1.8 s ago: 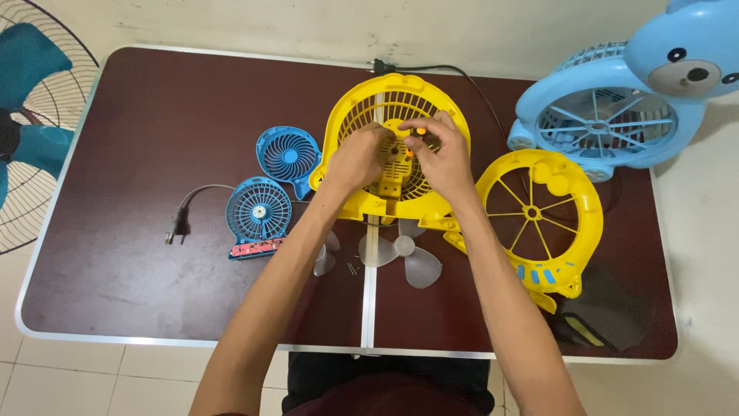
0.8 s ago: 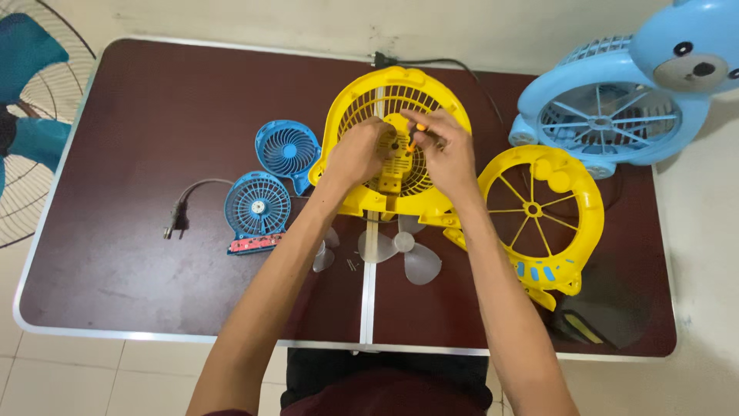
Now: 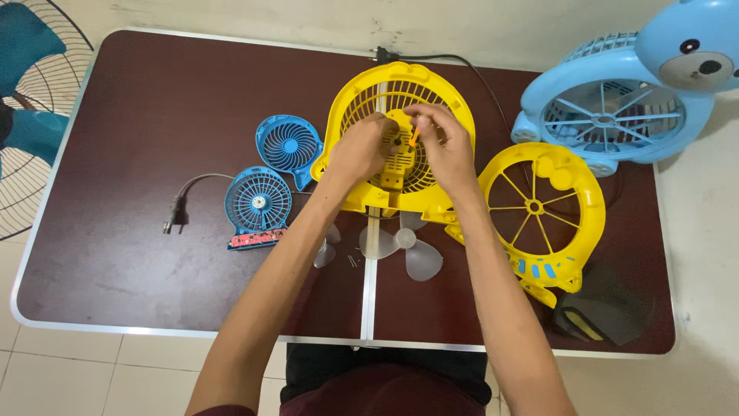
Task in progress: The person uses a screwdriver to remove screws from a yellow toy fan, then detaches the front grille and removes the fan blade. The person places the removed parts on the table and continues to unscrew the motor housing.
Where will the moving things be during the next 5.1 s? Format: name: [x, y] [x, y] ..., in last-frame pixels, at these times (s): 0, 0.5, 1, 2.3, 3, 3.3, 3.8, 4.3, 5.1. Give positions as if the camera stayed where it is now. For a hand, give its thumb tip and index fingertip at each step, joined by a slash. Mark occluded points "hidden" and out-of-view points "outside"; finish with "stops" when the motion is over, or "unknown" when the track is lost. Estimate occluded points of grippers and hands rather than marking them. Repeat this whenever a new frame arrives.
left hand: [393, 150]/[394, 128] [392, 149]/[393, 130] [394, 150]/[394, 130] [374, 157]/[376, 141] stops
right hand: [417, 119]/[409, 107] [408, 127]/[401, 117] [399, 136]/[403, 111] [421, 117]/[407, 111] [420, 121]/[421, 99] [421, 123]/[420, 107] [416, 130]/[416, 111] [412, 131]/[419, 115] [422, 123]/[419, 106]

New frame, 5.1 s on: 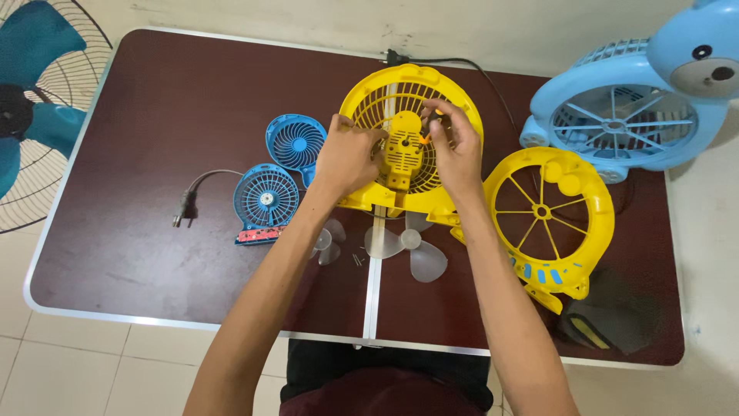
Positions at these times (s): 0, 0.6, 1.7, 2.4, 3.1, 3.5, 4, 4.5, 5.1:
left hand: [381, 155]/[384, 137] [379, 156]/[384, 136] [378, 155]/[376, 149] stops
right hand: [429, 123]/[426, 106] [425, 125]/[425, 102] [423, 129]/[427, 103] [415, 128]/[422, 111] [432, 124]/[428, 110] [428, 128]/[434, 98] [428, 127]/[433, 94] [429, 123]/[437, 96] [417, 132]/[424, 108]

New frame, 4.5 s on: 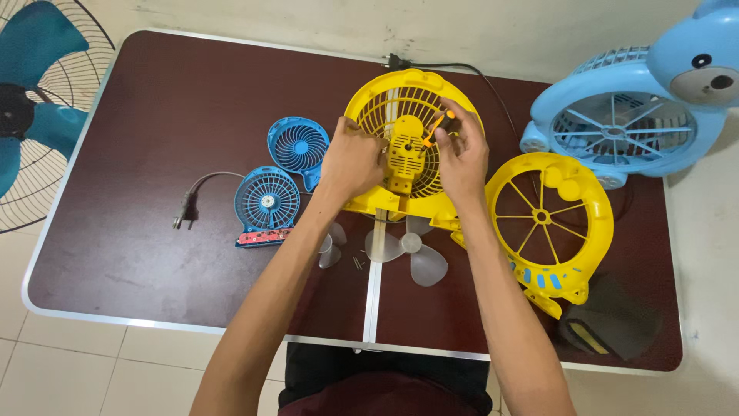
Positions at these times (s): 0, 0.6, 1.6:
right hand: [434, 128]/[442, 101] [422, 136]/[429, 112] [422, 132]/[427, 112]

